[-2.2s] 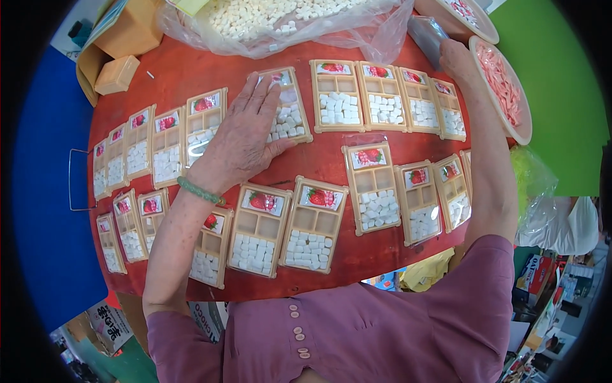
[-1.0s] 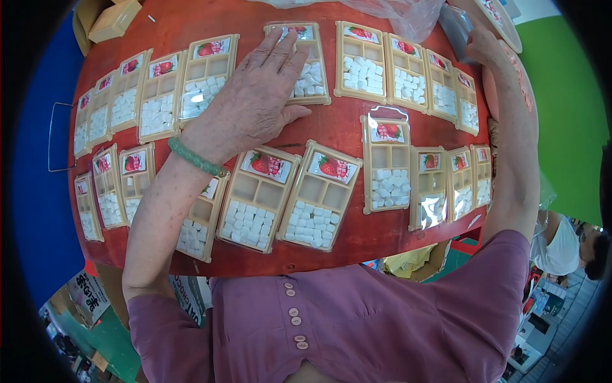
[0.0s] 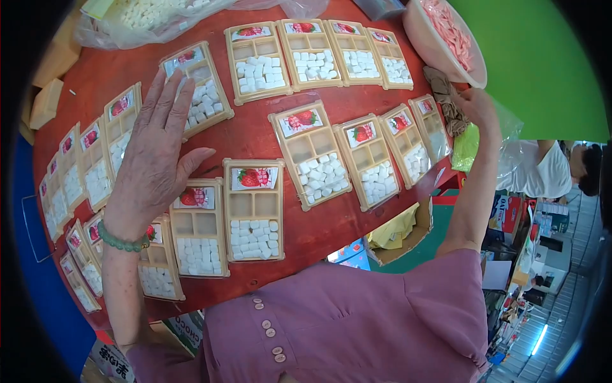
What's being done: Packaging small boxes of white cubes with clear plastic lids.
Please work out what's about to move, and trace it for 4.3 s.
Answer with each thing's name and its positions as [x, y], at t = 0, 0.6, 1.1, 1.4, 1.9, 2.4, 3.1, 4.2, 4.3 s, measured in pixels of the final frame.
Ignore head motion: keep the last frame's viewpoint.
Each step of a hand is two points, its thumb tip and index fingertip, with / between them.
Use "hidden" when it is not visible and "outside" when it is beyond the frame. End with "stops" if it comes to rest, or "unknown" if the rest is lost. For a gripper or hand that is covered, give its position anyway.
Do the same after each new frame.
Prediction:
clear plastic lid: hidden hidden hidden hidden hidden outside [179, 247] [275, 45] [274, 45]
clear plastic lid: hidden hidden hidden hidden hidden outside [173, 244] [157, 231] [157, 232]
clear plastic lid: hidden hidden hidden hidden hidden outside [173, 244] [157, 231] [157, 232]
left hand: [198, 146]/[196, 78] [208, 160]/[197, 93] [193, 165]/[180, 101] [183, 170]/[168, 108] [156, 192]/[129, 134] [159, 194]/[144, 130] [218, 264]/[167, 189] [174, 243]/[164, 185] [175, 248]/[167, 188]
right hand: [454, 98]/[460, 101] [456, 101]/[464, 102] outside outside outside outside [220, 280]/[215, 271] [295, 48]/[290, 50] [292, 46]/[287, 48]

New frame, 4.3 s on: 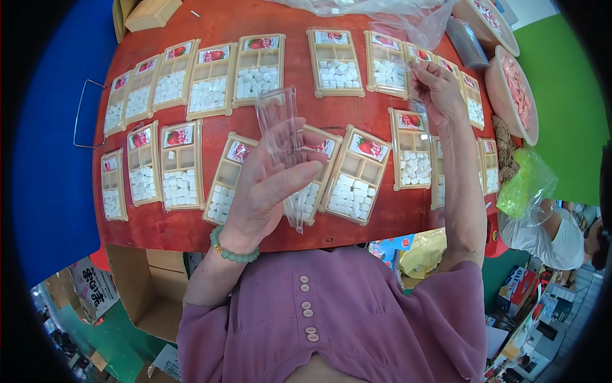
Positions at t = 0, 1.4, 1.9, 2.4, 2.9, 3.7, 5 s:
clear plastic lid: [400, 59] [401, 60] [391, 64] [387, 64] [381, 61] [373, 57] [371, 63]
clear plastic lid: [283, 151] [250, 148] [237, 150] [234, 150] [231, 150] hidden [293, 162]
clear plastic lid: [283, 151] [250, 148] [237, 150] [234, 150] [231, 150] hidden [293, 162]
beige box of white cubes with strawberry label: [386, 63] [386, 63] [386, 63] [386, 63] [382, 61] [374, 57] [371, 63]
left hand: [308, 166]/[304, 122] [278, 162]/[276, 116] [266, 170]/[265, 118] unknown
right hand: [413, 66]/[407, 66] [417, 69]/[424, 60] [399, 60]/[412, 51] [399, 64]/[414, 59] [380, 60]/[391, 42] [358, 69]/[373, 42] [306, 203]/[295, 186]

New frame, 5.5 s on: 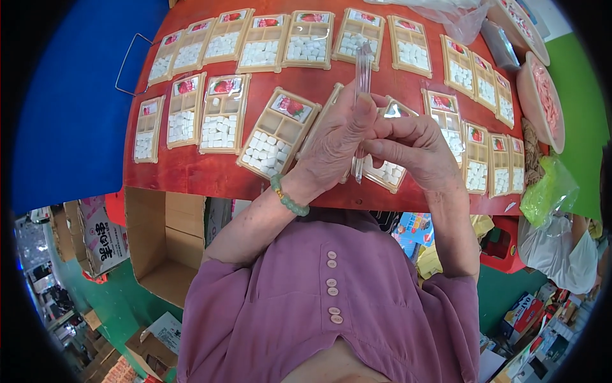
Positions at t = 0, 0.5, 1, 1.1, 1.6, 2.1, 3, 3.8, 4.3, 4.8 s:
clear plastic lid: [361, 110] [387, 119] [390, 119] [389, 121] [395, 121] [392, 122] [450, 116] [464, 72] [460, 72] [453, 67]
clear plastic lid: [361, 110] [387, 119] [390, 119] [387, 121] [393, 121] [386, 121] [367, 104] [340, 99] [336, 96] [335, 97]
left hand: [356, 96]/[381, 103] [386, 103]/[405, 113] [389, 109]/[409, 121] [395, 112]/[410, 116] [412, 139]/[398, 92] [405, 129]/[404, 98] [403, 125]/[402, 104] [374, 128]/[372, 99] [372, 125]/[369, 97] [368, 124]/[368, 98]
right hand: [374, 148]/[360, 139] [391, 152]/[382, 144] [394, 156]/[383, 147] [393, 155]/[382, 142] [398, 145]/[392, 140] [404, 155]/[399, 154] [477, 93]/[477, 81] [473, 58]/[475, 58] [474, 62]/[479, 63] [466, 62]/[472, 64]

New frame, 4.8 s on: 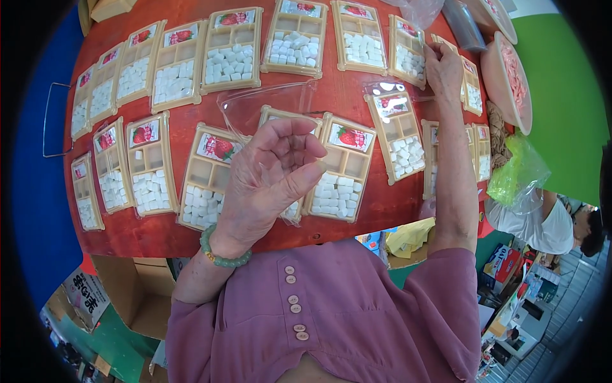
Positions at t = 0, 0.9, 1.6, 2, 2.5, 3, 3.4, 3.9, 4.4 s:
clear plastic lid: [409, 52] [416, 51] [412, 48] [411, 47] [407, 46] [404, 46] [404, 46] [398, 49] [397, 50]
clear plastic lid: [269, 136] [272, 136] [271, 141] [273, 142] [276, 145] [279, 146] [282, 149] [287, 150] [279, 145]
left hand: [315, 170]/[312, 126] [316, 170]/[314, 124] [314, 173]/[311, 127] [317, 176]/[315, 128] [319, 178]/[316, 132] [319, 179]/[316, 133] [323, 183]/[317, 134] [324, 186]/[323, 137] [317, 183]/[317, 135]
right hand: [426, 46]/[432, 47] [434, 36]/[430, 36] [428, 33]/[428, 35] [423, 31]/[428, 36] [421, 34]/[425, 32] [408, 27]/[414, 22] [394, 30]/[404, 22] [383, 29]/[403, 31] [386, 33]/[402, 23]

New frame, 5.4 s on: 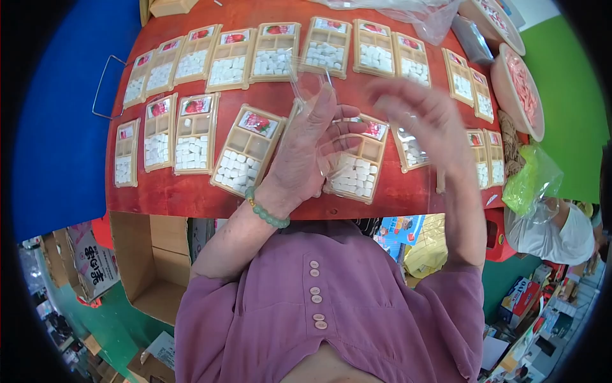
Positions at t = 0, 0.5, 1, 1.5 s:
clear plastic lid: [318, 124] [381, 107] [467, 77] [463, 84]
left hand: [316, 92]/[347, 100] [379, 94]/[383, 88] [353, 155]/[357, 132] [277, 183]/[281, 172]
right hand: [381, 109]/[375, 85] [405, 145]/[406, 109] [483, 86]/[482, 82] [473, 78]/[474, 76]

